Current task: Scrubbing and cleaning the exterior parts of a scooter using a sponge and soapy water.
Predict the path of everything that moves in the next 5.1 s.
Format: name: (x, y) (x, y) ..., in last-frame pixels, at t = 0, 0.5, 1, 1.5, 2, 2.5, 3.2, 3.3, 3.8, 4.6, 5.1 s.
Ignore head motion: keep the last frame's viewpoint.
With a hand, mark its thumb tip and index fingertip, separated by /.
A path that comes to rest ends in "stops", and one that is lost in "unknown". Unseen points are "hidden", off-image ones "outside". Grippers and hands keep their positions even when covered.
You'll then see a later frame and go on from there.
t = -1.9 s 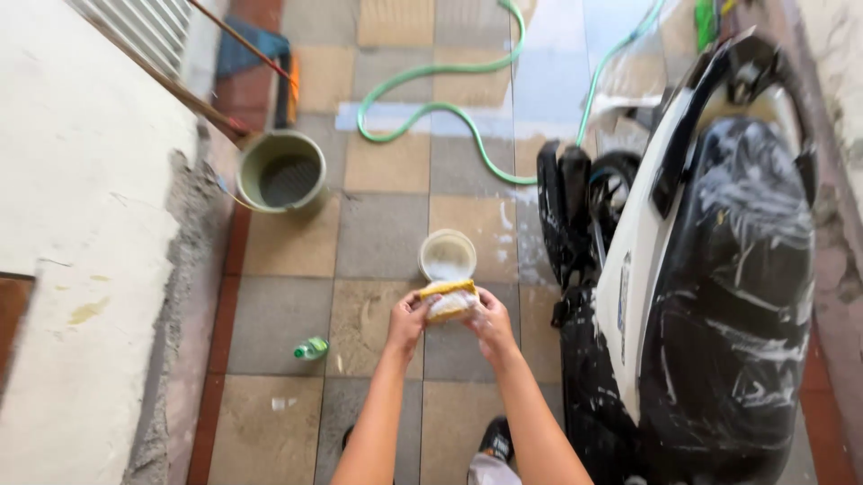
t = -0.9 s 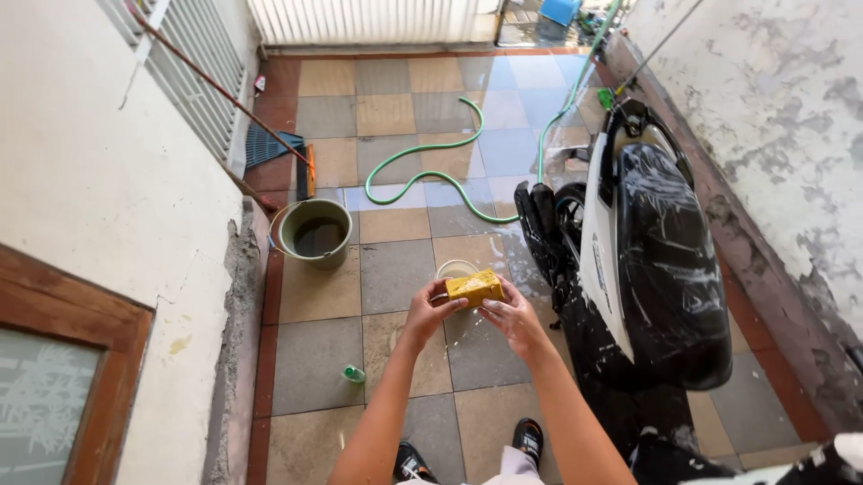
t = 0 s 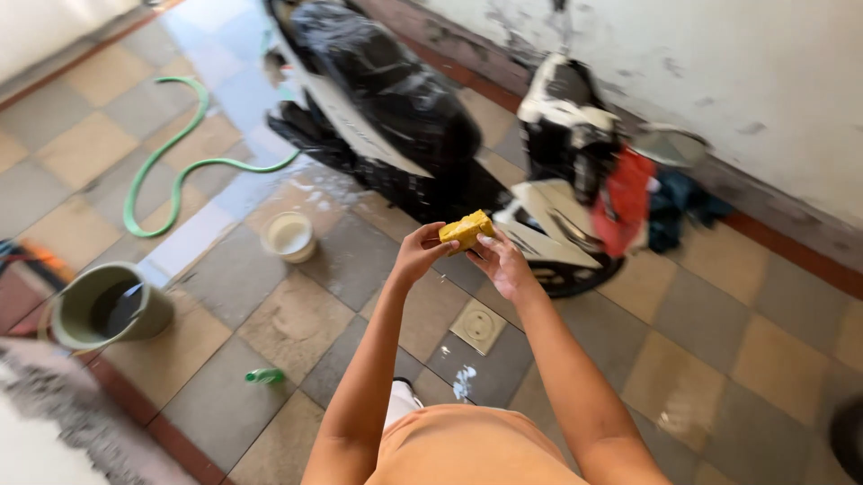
yellow sponge: (467, 232) (644, 303) (697, 311) (723, 186) (701, 117) (704, 122) (618, 102) (595, 100) (470, 87) (464, 42) (492, 19)
left hand: (454, 243)/(444, 223) (617, 303)/(607, 274) (618, 234)/(619, 216) (632, 146)/(637, 135) (699, 74)/(698, 97) (712, 66)/(714, 100) (564, 88)/(561, 88) (544, 95)/(542, 95) (461, 99)/(453, 83) (462, 57)/(457, 14) (493, 13)/(485, 23)
right hand: (482, 237)/(480, 223) (676, 303)/(645, 293) (743, 319)/(708, 304) (698, 184)/(750, 181) (672, 128)/(683, 129) (678, 138)/(687, 142) (590, 124)/(624, 130) (572, 119)/(601, 126) (476, 87)/(485, 77) (474, 48)/(479, 40) outside

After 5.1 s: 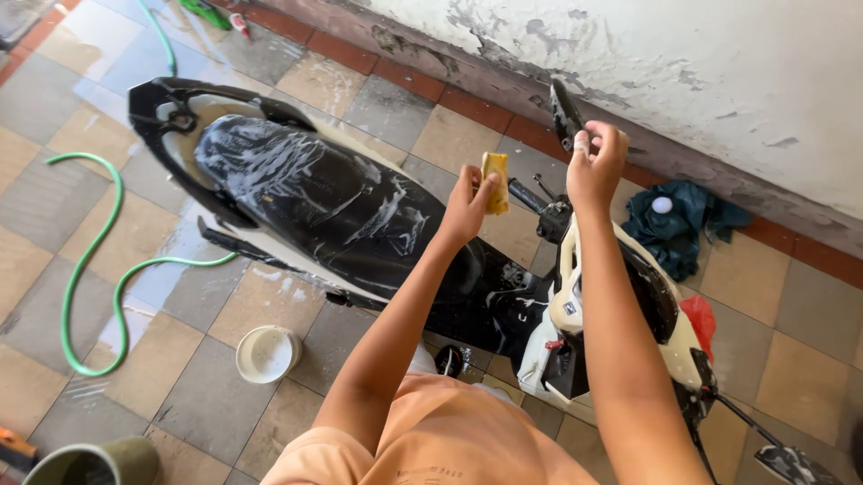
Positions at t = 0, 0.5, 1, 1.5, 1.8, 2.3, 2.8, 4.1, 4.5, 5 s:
yellow sponge: (495, 182) (548, 119) (552, 122) (542, 114) (585, 85) (597, 152) (605, 218) outside outside outside
left hand: (497, 179)/(483, 181) (544, 111)/(545, 112) (549, 114)/(553, 116) (540, 124)/(539, 114) (573, 90)/(590, 78) (571, 153)/(608, 121) (577, 236)/(601, 201) (566, 433)/(606, 422) outside outside
right hand: (579, 132)/(586, 127) (567, 122)/(580, 104) (571, 127)/(583, 111) (573, 127)/(580, 114) (583, 139)/(586, 129) (583, 150)/(616, 139) (595, 228)/(625, 207) outside outside outside

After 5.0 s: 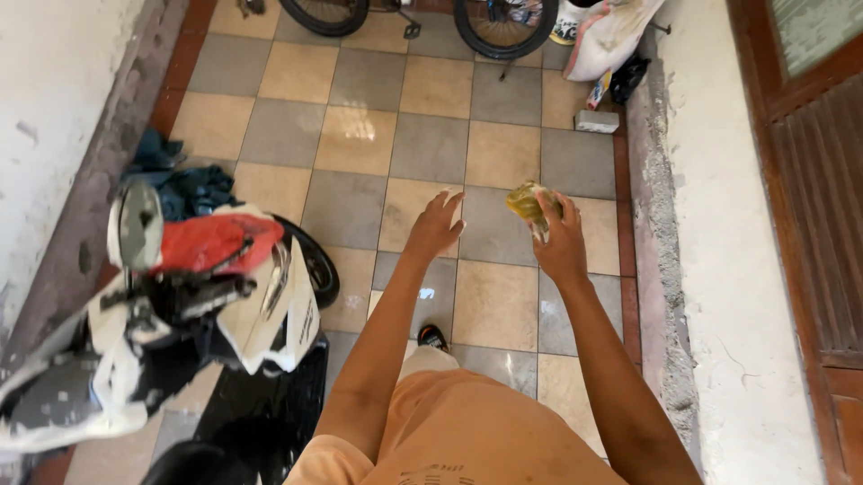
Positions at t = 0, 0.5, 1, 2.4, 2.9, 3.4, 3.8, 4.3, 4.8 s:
yellow sponge: (530, 205) (515, 105) (496, 75) (237, 36) (175, 57) (212, 83) (251, 123) (237, 127) (215, 128)
left hand: (462, 223)/(462, 193) (418, 141)/(416, 117) (412, 138)/(401, 120) (241, 113)/(225, 119) (274, 115)/(260, 142) (262, 79)/(248, 108) (288, 100)/(295, 144) (281, 98)/(292, 143) (282, 94)/(283, 128)
right hand: (531, 224)/(538, 191) (513, 121)/(525, 89) (500, 89)/(508, 63) (247, 33)/(223, 34) (188, 49)/(163, 64) (218, 82)/(187, 90) (266, 120)/(258, 120) (248, 119)/(245, 123) (224, 126)/(217, 125)

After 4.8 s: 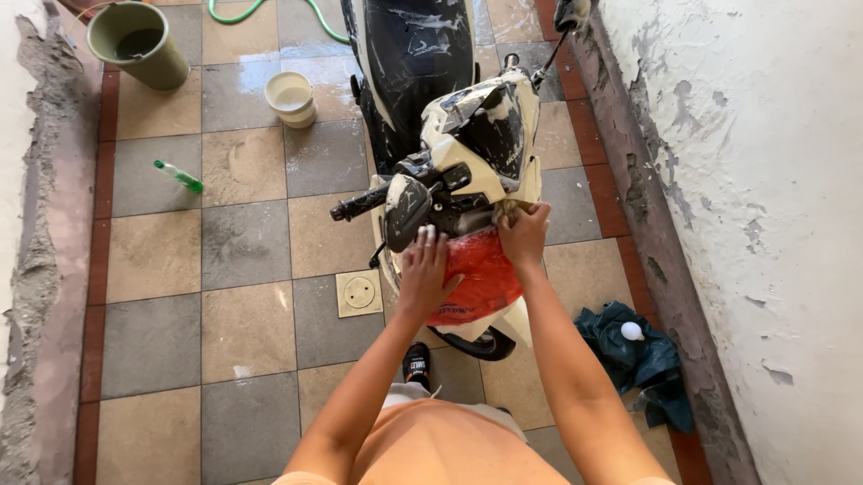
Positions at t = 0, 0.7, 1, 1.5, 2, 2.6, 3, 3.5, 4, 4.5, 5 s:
yellow sponge: (512, 212) (471, 229) (416, 235) (516, 222) (516, 226) (551, 223) (541, 176) (542, 174) (552, 180) (551, 226) (542, 217)
left hand: (463, 275)/(438, 233) (397, 220)/(389, 198) (373, 223)/(370, 191) (356, 230)/(335, 182) (452, 263)/(442, 232) (513, 245)/(498, 216) (516, 243)/(498, 213) (518, 243)/(498, 214) (518, 240)/(498, 212) (524, 241)/(502, 216) (523, 253)/(498, 223)
right hand: (504, 217)/(513, 217) (453, 241)/(464, 244) (408, 250)/(417, 241) (514, 227)/(521, 238) (515, 226)/(526, 232) (551, 232)/(551, 216) (550, 180)/(542, 167) (546, 179)/(541, 167) (549, 187)/(558, 162) (546, 234)/(551, 209) (535, 232)/(553, 197)

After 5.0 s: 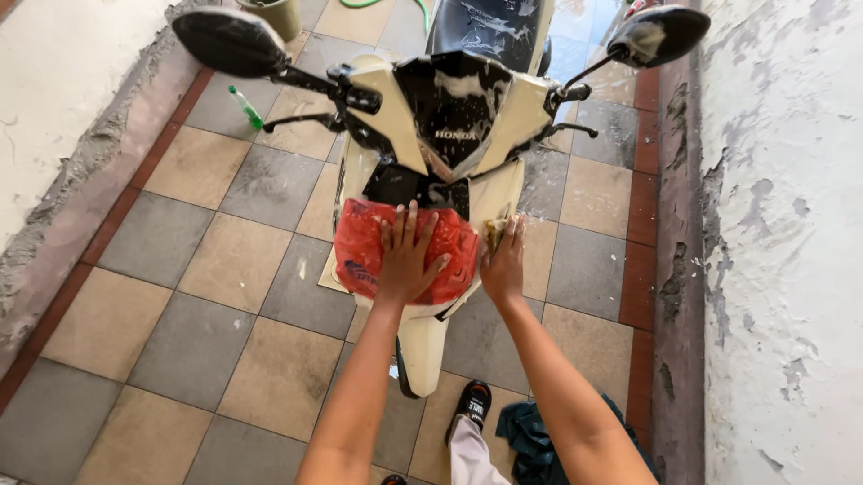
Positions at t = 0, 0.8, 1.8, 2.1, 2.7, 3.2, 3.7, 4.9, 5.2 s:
yellow sponge: (496, 232) (479, 285) (496, 257) (497, 243) (500, 255) (502, 237) (498, 257) (495, 256) (509, 226)
left hand: (449, 255)/(432, 213) (451, 319)/(436, 290) (472, 302)/(478, 278) (472, 282)/(473, 260) (467, 291)/(473, 268) (468, 292)/(478, 272) (471, 292)/(478, 271) (471, 296)/(479, 274) (470, 299)/(478, 276)
right hand: (484, 245)/(514, 215) (480, 288)/(486, 272) (497, 260)/(504, 238) (495, 257)/(499, 247) (493, 275)/(512, 245) (504, 246)/(518, 224) (499, 265)/(506, 247) (494, 263)/(504, 253) (506, 235)/(513, 223)

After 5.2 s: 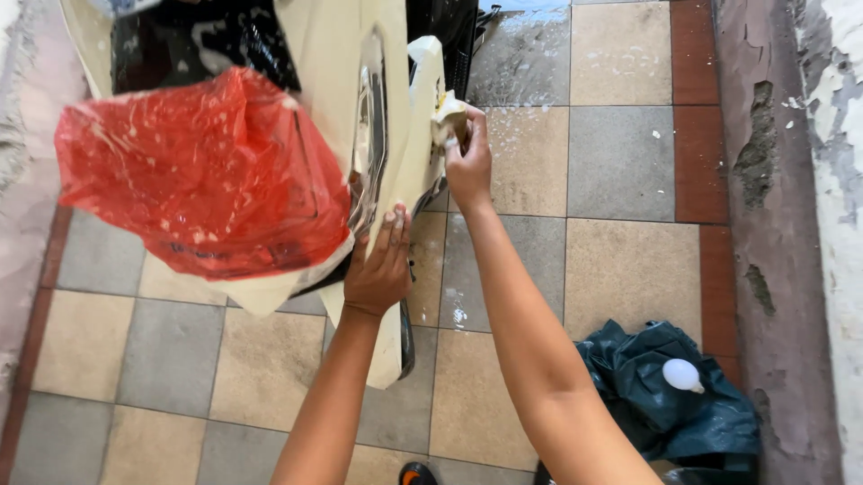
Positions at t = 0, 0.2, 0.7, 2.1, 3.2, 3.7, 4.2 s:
yellow sponge: (450, 119) (444, 187) (384, 286) (414, 378) (407, 342) (391, 367) outside
left hand: (398, 249)/(400, 210) (399, 263)/(402, 224) (383, 359)/(351, 325) (415, 396)/(376, 339) (406, 389)/(358, 342) (349, 481)/(326, 435) outside
right hand: (451, 136)/(456, 111) (442, 196)/(446, 182) (386, 285)/(387, 268) (413, 386)/(402, 385) (418, 341)/(408, 323) (406, 378)/(380, 351) outside

